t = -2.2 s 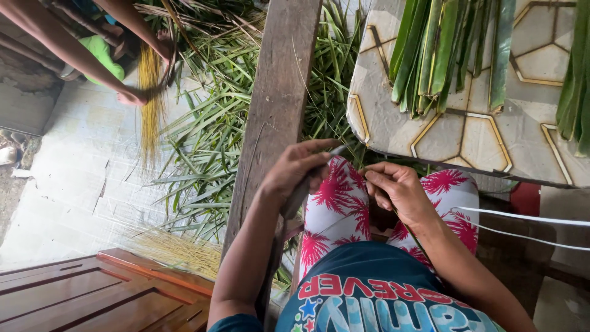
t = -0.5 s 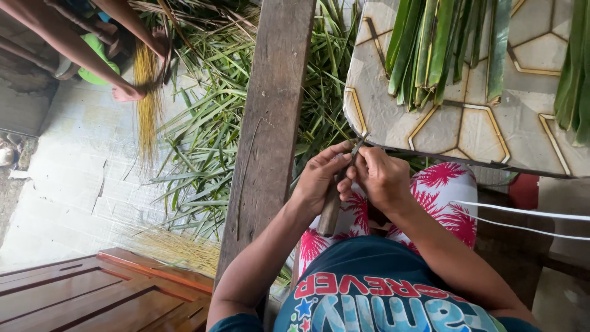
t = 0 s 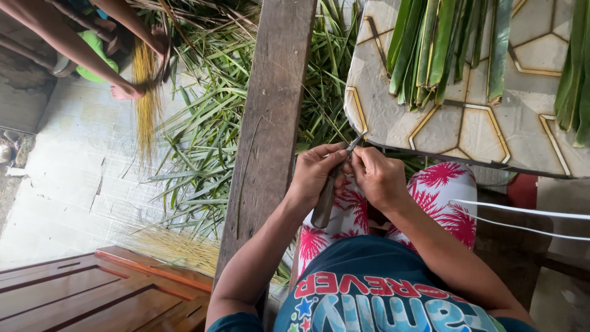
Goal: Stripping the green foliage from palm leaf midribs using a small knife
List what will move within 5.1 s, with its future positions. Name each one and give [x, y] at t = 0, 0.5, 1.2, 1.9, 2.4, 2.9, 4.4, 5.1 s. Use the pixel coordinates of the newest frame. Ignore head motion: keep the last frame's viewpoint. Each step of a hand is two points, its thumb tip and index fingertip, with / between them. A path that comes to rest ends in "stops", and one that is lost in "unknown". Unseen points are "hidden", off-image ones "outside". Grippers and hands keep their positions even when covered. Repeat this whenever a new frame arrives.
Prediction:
small knife with dark handle: [333, 180] [327, 184] [302, 168] [255, 153] [302, 171] [239, 149] [322, 179] [288, 164]
thin palm leaf midrib: [348, 145] [350, 150] [335, 151] [335, 156] [340, 151] [328, 157] [309, 99] [304, 121]
left hand: [345, 151]/[346, 147] [345, 157]/[348, 147] [315, 138]/[317, 134] [256, 121]/[260, 111] [313, 143]/[318, 134] [235, 117]/[238, 109] [341, 157]/[347, 150] [296, 134]/[302, 126]
right hand: [355, 151]/[354, 155] [355, 157]/[354, 160] [358, 176]/[353, 173] [364, 177]/[362, 178] [359, 168]/[359, 169] [367, 181]/[365, 182] [355, 157]/[352, 158] [358, 180]/[355, 179]

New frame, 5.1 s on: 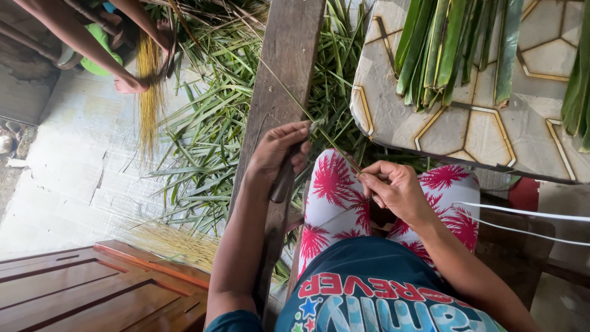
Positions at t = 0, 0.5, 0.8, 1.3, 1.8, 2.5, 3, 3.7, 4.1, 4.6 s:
small knife with dark handle: [292, 161] [228, 138] [256, 151] [320, 163] [319, 153] [236, 128] [314, 161] [285, 153] [268, 148] [313, 165]
thin palm leaf midrib: [310, 118] [315, 157] [324, 129] [352, 136] [353, 142] [354, 161] [355, 142] [356, 157] [354, 156] [346, 146]
left hand: [302, 131]/[308, 124] [221, 110]/[225, 100] [260, 116]/[264, 107] [329, 134]/[333, 124] [321, 130]/[323, 124] [229, 106]/[228, 96] [322, 139]/[327, 128] [291, 124]/[293, 117] [270, 116]/[273, 107] [325, 143]/[328, 136]
right hand: [362, 179]/[359, 178] [370, 197]/[367, 197] [367, 170]/[363, 171] [339, 128]/[341, 132] [337, 133]/[341, 138] [346, 160]/[348, 162] [349, 134]/[349, 136] [354, 156]/[351, 157] [354, 159]/[351, 160] [346, 145]/[344, 146]

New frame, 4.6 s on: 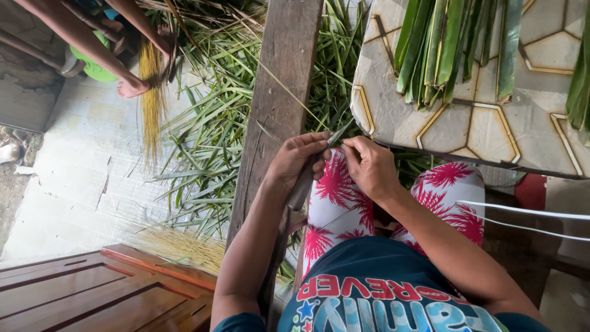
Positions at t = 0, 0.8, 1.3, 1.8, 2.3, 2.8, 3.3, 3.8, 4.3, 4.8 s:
small knife with dark handle: [313, 165] [284, 152] [281, 157] [316, 169] [283, 153] [245, 140] [214, 145] [251, 156] [264, 149] [317, 175]
thin palm leaf midrib: [346, 146] [356, 170] [359, 166] [353, 156] [359, 171] [372, 192] [428, 230] [427, 197] [392, 166] [337, 114]
left hand: [324, 143]/[327, 136] [293, 127]/[295, 120] [287, 129]/[290, 120] [329, 148]/[332, 141] [295, 127]/[298, 121] [242, 115]/[244, 109] [202, 115]/[207, 115] [257, 125]/[264, 129] [272, 123]/[273, 127] [334, 146]/[342, 136]
right hand: [345, 145]/[343, 146] [361, 175]/[356, 173] [367, 169]/[361, 173] [357, 159]/[353, 161] [364, 177]/[360, 180] [394, 206]/[390, 212] [452, 246]/[441, 250] [448, 229]/[436, 231] [404, 190]/[388, 187] [375, 166]/[363, 164]

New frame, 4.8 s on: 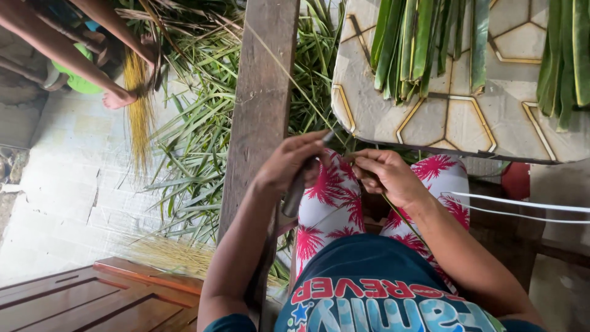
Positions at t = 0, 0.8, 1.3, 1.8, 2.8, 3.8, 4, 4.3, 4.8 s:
small knife with dark handle: [302, 173] [303, 179] [302, 175] [288, 168] [303, 171] [294, 165] [290, 160] [288, 161] [264, 154]
thin palm leaf midrib: [318, 113] [304, 101] [289, 92] [284, 94] [285, 96] [282, 97] [283, 100] [286, 108] [288, 132]
left hand: [316, 144]/[325, 134] [316, 150]/[324, 142] [320, 154]/[325, 145] [299, 144]/[305, 135] [316, 148]/[321, 137] [310, 139]/[315, 136] [305, 134]/[308, 130] [304, 135]/[307, 131] [268, 126]/[271, 122]
right hand: [358, 162]/[346, 160] [354, 165]/[346, 166] [337, 158]/[330, 158] [336, 172]/[330, 172] [325, 151]/[318, 147] [335, 164]/[331, 160] [339, 168]/[334, 165] [346, 175]/[340, 171] [368, 202]/[361, 196]

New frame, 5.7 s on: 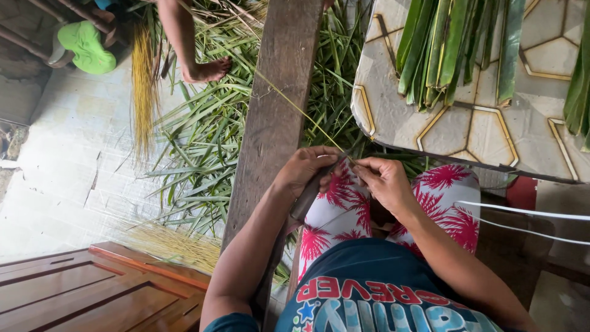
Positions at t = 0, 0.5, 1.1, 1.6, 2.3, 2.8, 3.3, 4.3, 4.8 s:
small knife with dark handle: [315, 184] [302, 165] [306, 173] [301, 166] [262, 141] [284, 157] [237, 140] [284, 160] [239, 141]
thin palm leaf midrib: [296, 107] [299, 112] [298, 97] [292, 97] [291, 129] [292, 110] [295, 140] [293, 107] [302, 133]
left hand: [334, 158]/[338, 152] [316, 143]/[319, 137] [319, 148]/[325, 140] [316, 143]/[321, 137] [265, 116]/[269, 107] [292, 130]/[297, 121] [229, 113]/[232, 103] [298, 134]/[304, 127] [236, 109]/[243, 112]
right hand: [357, 170]/[351, 165] [369, 189]/[363, 184] [358, 170]/[350, 165] [351, 171]/[343, 167] [356, 185]/[347, 183] [358, 174]/[350, 169] [373, 194]/[363, 190] [356, 175]/[347, 175] [378, 193]/[369, 189]

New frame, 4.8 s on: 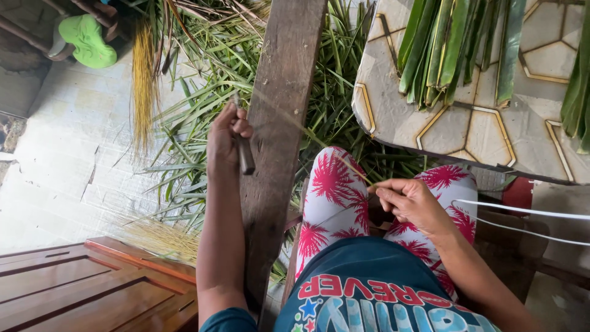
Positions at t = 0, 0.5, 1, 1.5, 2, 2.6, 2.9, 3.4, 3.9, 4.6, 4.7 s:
small knife with dark handle: [242, 136] [322, 176] [267, 148] [263, 144] [223, 137] [332, 176] [299, 151] [316, 176] [312, 172] [291, 159] [285, 155]
thin palm leaf midrib: [304, 130] [303, 98] [304, 128] [318, 123] [318, 165] [303, 92] [294, 112] [301, 82] [297, 89] [292, 100] [291, 103]
left hand: [240, 105]/[246, 107] [342, 154]/[350, 146] [273, 117]/[277, 108] [258, 108]/[265, 117] [222, 106]/[221, 115] [356, 157]/[351, 163] [313, 126]/[310, 136] [336, 153]/[344, 144] [333, 155]/[339, 150] [307, 137]/[313, 130] [298, 132]/[304, 126]
right hand: [378, 191]/[368, 187] [360, 164]/[355, 158] [374, 193]/[365, 187] [394, 202]/[387, 195] [398, 218]/[387, 214] [364, 177]/[359, 179] [358, 179]/[349, 181] [353, 154]/[347, 157] [347, 157]/[342, 161] [345, 172]/[338, 177] [345, 175]/[338, 179]

